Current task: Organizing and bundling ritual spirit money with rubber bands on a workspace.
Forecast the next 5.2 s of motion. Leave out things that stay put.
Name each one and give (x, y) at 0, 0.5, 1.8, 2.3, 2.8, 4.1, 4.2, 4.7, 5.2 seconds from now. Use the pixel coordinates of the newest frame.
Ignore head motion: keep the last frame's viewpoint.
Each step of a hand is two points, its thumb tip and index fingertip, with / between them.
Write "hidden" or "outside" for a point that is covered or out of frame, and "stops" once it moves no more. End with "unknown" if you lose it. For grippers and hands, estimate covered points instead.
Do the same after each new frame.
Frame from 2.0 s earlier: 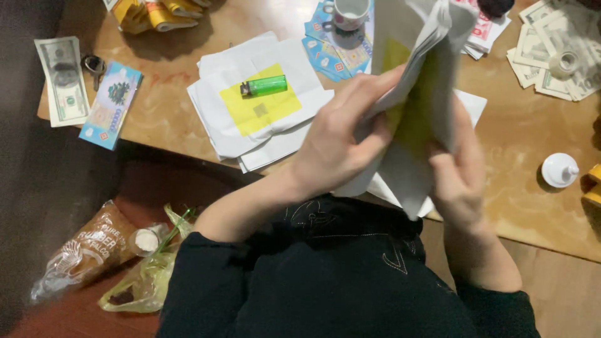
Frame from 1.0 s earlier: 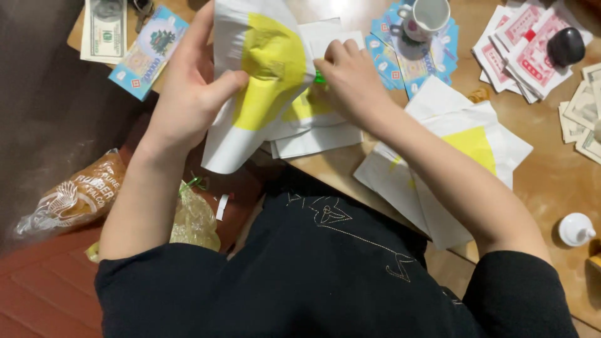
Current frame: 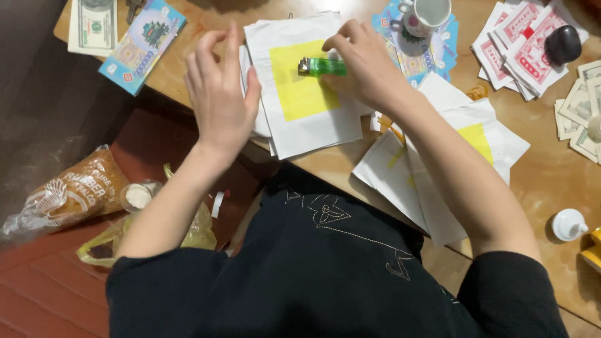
green lighter: (322, 67) (328, 66) (305, 64) (310, 58) (316, 51) (351, 87) stops
sheaf of white and yellow joss paper: (470, 150) (470, 164) (272, 229) (296, 75) (290, 80) (321, 98) stops
rubber-banded stack of joss paper: (404, 169) (404, 169) (404, 169) (404, 169) (404, 169) (468, 173) (471, 173) (475, 176) (476, 176)
left hand: (262, 80)/(237, 34) (408, 159)/(411, 152) (239, 223)/(249, 224) (254, 72)/(262, 65) (256, 76)/(260, 65) (423, 203)/(417, 192) (425, 202)/(419, 191) (431, 192)/(422, 191) (433, 162)/(433, 168)
right hand: (331, 77)/(332, 55) (504, 136)/(511, 136) (316, 78)/(310, 52) (352, 35)/(352, 30) (325, 54)/(321, 33) (480, 234)/(476, 209) (465, 251)/(469, 213) (469, 247)/(471, 218) (472, 233)/(470, 219)

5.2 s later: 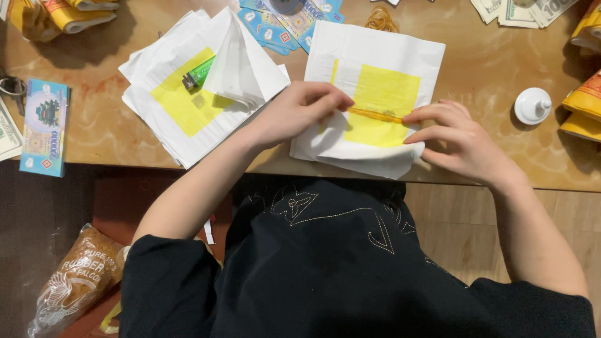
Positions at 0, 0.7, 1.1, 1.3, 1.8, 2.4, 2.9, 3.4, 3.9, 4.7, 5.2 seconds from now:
sheaf of white and yellow joss paper: hidden (413, 133) (412, 48) (410, 43) (400, 22) (394, 38) (393, 42) (390, 42) (389, 44) (380, 46) (380, 40)
rubber-banded stack of joss paper: (372, 101) (364, 94) (361, 168) stops
left hand: (340, 105)/(349, 110) (314, 121)/(331, 111) (361, 58)/(362, 34) (358, 43)/(348, 8) (420, 63)/outside (419, 77)/outside (403, 73)/outside (410, 73)/outside (403, 69)/outside (391, 64)/outside (379, 62)/outside
right hand: (420, 154)/(410, 142) (469, 128)/(465, 126) (475, 57)/(472, 12) (442, 60)/(448, 22) (384, 81)/outside (389, 87)/(409, 18) (411, 82)/(411, 15) (404, 77)/(409, 17) (419, 71)/(403, 15) (425, 64)/(389, 25) (395, 73)/(400, 26)

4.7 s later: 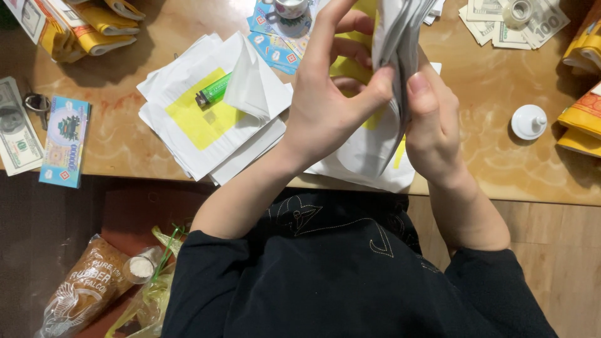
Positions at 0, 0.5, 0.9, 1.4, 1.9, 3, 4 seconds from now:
sheaf of white and yellow joss paper: (380, 61) (380, 56) (378, 57) (378, 57) (377, 57) (374, 54) (188, 114)
left hand: (391, 77)/outside (380, 75)/outside (402, 79)/outside (391, 76)/outside (390, 75)/(359, 1) (383, 71)/(355, 1) (107, 110)/(115, 80)
right hand: (421, 77)/(389, 43) (395, 85)/(398, 44) (387, 80)/(392, 47) (410, 81)/(389, 48) (412, 78)/(384, 56) (400, 74)/(386, 38) (353, 81)/(328, 50)

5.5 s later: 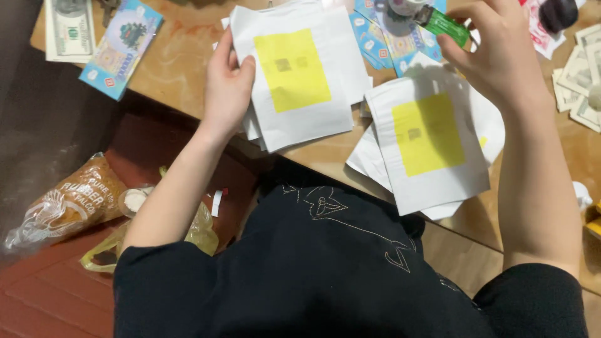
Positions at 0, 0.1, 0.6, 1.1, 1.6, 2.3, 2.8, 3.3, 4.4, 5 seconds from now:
green lighter: (443, 25) (462, 41) (488, 107) (523, 112) (551, 108) (429, 106) (313, 65) (324, 77) stops
sheaf of white and yellow joss paper: (428, 136) (428, 136) (441, 149) (438, 152) (455, 100) (295, 70) (295, 80) (308, 92) stops
sheaf of white and yellow joss paper: hidden hidden hidden hidden hidden hidden hidden hidden (463, 221) (474, 144)
rubber-banded stack of joss paper: (374, 160) (374, 160) (374, 160) (374, 160) (374, 160) (374, 160) (374, 160) (440, 150) (431, 201) (431, 201)
left hand: (250, 61)/(232, 24) (256, 62)/(227, 18) (438, 111)/(472, 72) (445, 125)/(489, 107) (396, 72)/(403, 62) (287, 103)/(304, 92) (303, 137)/(304, 109) (413, 203)/(441, 192) (440, 244)/(449, 231) (478, 141)/(479, 116)
right hand: (449, 44)/(459, 32) (467, 61)/(480, 51) (491, 121)/(495, 113) (523, 115)/(513, 110) (550, 117)/(537, 117) (427, 113)/(434, 99) (326, 73)/(329, 42) (490, 191)/(479, 187) (460, 236)/(472, 223) (511, 169)/(582, 134)

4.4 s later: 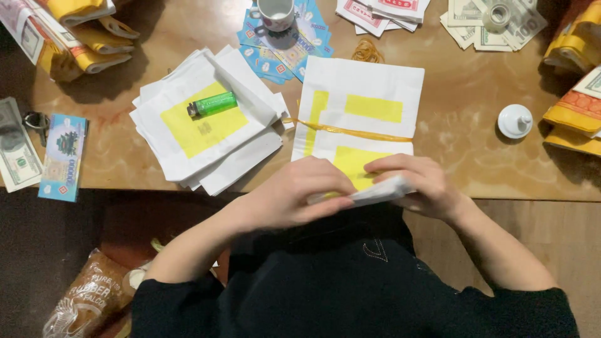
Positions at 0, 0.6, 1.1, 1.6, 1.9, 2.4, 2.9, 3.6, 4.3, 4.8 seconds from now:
sheaf of white and yellow joss paper: (366, 178) (346, 109) (352, 89) (353, 89) (356, 90) (356, 90) (355, 87) (233, 112) (146, 140) (115, 145)
sheaf of white and yellow joss paper: hidden hidden hidden hidden hidden hidden hidden (312, 92) (371, 127) (372, 129)
left hand: (343, 207)/(348, 192) (342, 105)/(341, 84) (380, 121)/(345, 48) (372, 121)/(345, 52) (384, 134)/(345, 50) (373, 125)/(344, 44) (373, 127)/(349, 51) (215, 132)/(201, 91) (101, 126)/(98, 96) (81, 138)/(69, 101)
right hand: (382, 192)/(381, 177) (378, 117)/(405, 65) (366, 144)/(378, 71) (376, 137)/(385, 72) (355, 141)/(381, 72) (362, 147)/(379, 69) (376, 128)/(371, 65) (348, 124)/(312, 66) (381, 102)/(374, 94) (238, 117)/(226, 102)

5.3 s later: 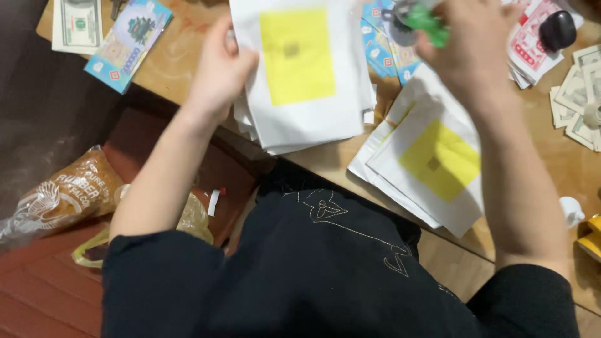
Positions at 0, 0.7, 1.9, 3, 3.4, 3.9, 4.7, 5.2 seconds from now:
green lighter: (423, 21) (544, 142) (543, 146) (543, 146) (577, 123) (314, 50) (293, 66) (293, 66)
sheaf of white and yellow joss paper: (297, 58) (317, 67) hidden hidden hidden hidden hidden hidden
sheaf of white and yellow joss paper: (439, 161) (439, 161) (317, 63) (319, 70) (305, 78) (299, 90) (313, 86) (313, 86)
rubber-banded stack of joss paper: (399, 127) (399, 127) (399, 127) (399, 127) (399, 127) (399, 127) (399, 127) (444, 159)
left hand: (256, 52)/(254, 14) (310, 83)/(319, 73) (260, 14)/(286, 29) (344, 103)/(344, 92) (346, 113)/(347, 104) (343, 112)/(353, 79) (384, 156)/(394, 143) (427, 216)/(455, 211)
right hand: (426, 43)/(438, 29) (542, 151)/(560, 144) (361, 70)/(348, 63) (558, 153)/(572, 148) (578, 145)/(599, 133) (351, 72)/(346, 44) (469, 118)/(470, 102) (491, 184)/(494, 181)

